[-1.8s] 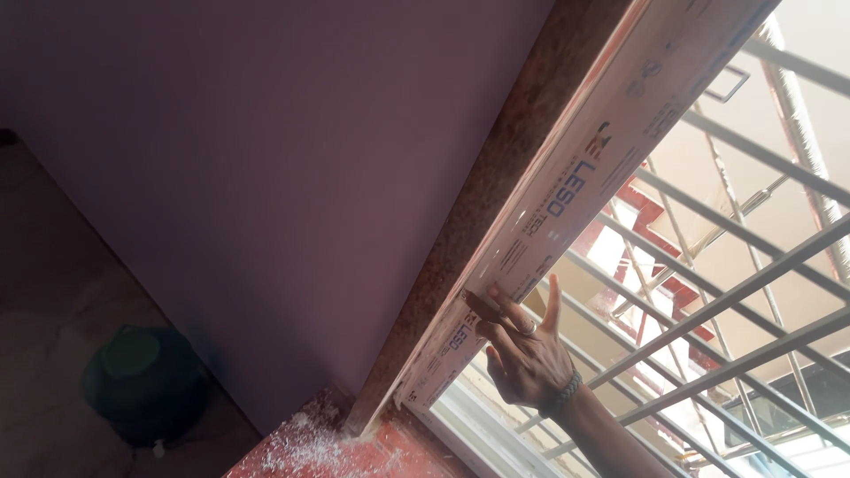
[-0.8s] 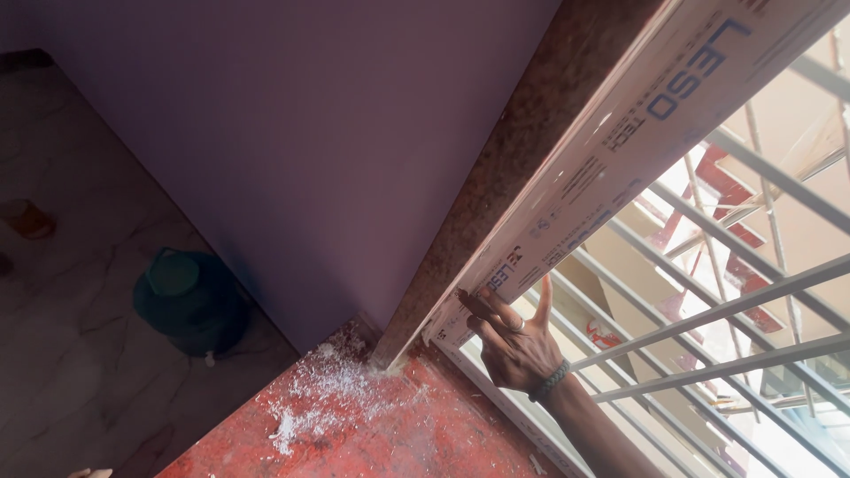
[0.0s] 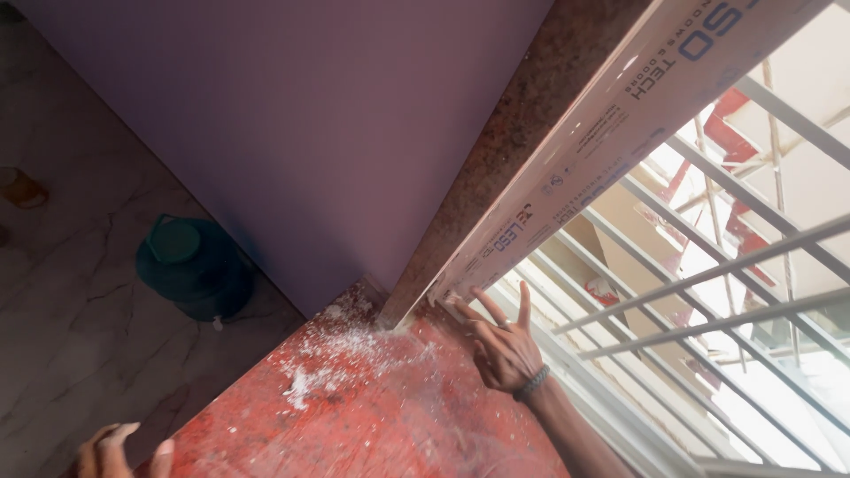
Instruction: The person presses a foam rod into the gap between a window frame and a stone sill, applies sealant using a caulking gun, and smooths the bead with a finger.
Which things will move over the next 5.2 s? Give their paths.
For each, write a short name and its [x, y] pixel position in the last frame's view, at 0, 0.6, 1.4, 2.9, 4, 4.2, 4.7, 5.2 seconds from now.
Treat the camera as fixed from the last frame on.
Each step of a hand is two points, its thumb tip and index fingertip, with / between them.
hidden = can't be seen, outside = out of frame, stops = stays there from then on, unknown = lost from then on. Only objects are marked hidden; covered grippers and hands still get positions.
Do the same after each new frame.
left hand: [166, 435]/[133, 430] [193, 422]/[165, 416] [197, 426]/[165, 414] [190, 414]/[164, 405] [169, 436]/[140, 418] [166, 441]/[141, 430] [160, 452]/[141, 456] [161, 457]/[145, 463]
right hand: [480, 345]/[469, 328] [516, 306]/[507, 283] [552, 269]/[558, 252] [454, 332]/[460, 315] [463, 338]/[463, 327] [466, 330]/[465, 320] [456, 325]/[450, 315] [463, 312]/[452, 303]

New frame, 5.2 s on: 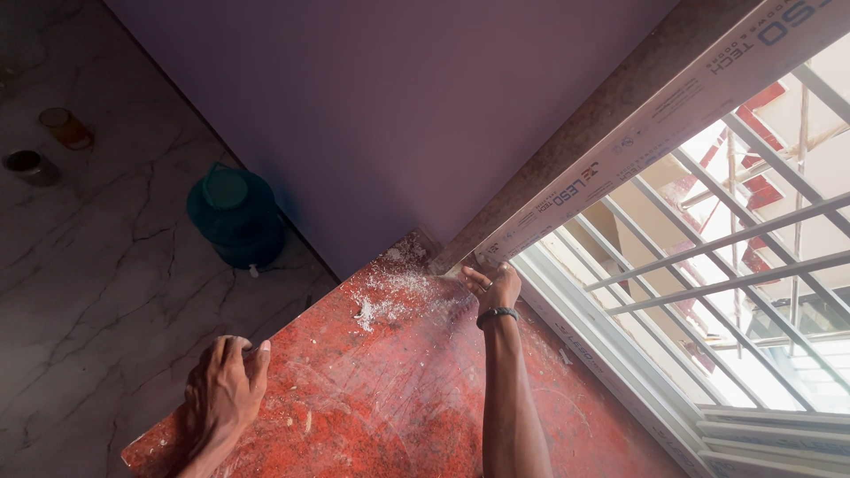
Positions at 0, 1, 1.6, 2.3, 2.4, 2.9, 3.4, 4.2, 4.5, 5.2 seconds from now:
right hand: [507, 266]/[495, 260] [496, 272]/[496, 255] [529, 273]/[517, 250] [513, 232]/[523, 210] [518, 227]/[528, 207] [563, 249]/[562, 227] [552, 212]/[558, 202] [549, 237]/[544, 233] [542, 248]/[535, 238] [525, 259]/[513, 243]

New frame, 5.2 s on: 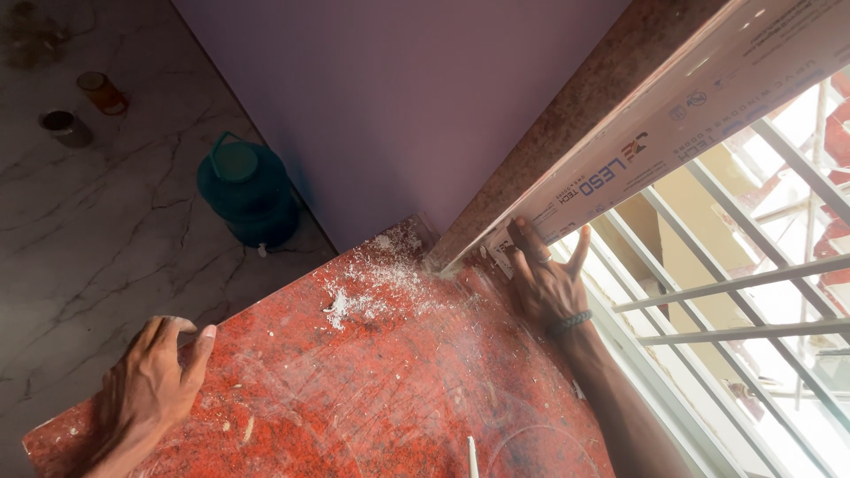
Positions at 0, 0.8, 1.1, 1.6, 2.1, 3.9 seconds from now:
right hand: [524, 270]/[511, 248] [493, 284]/[484, 258] [493, 289]/[484, 256] [490, 296]/[491, 267] [493, 297]/[491, 269] [709, 186]/[769, 138]

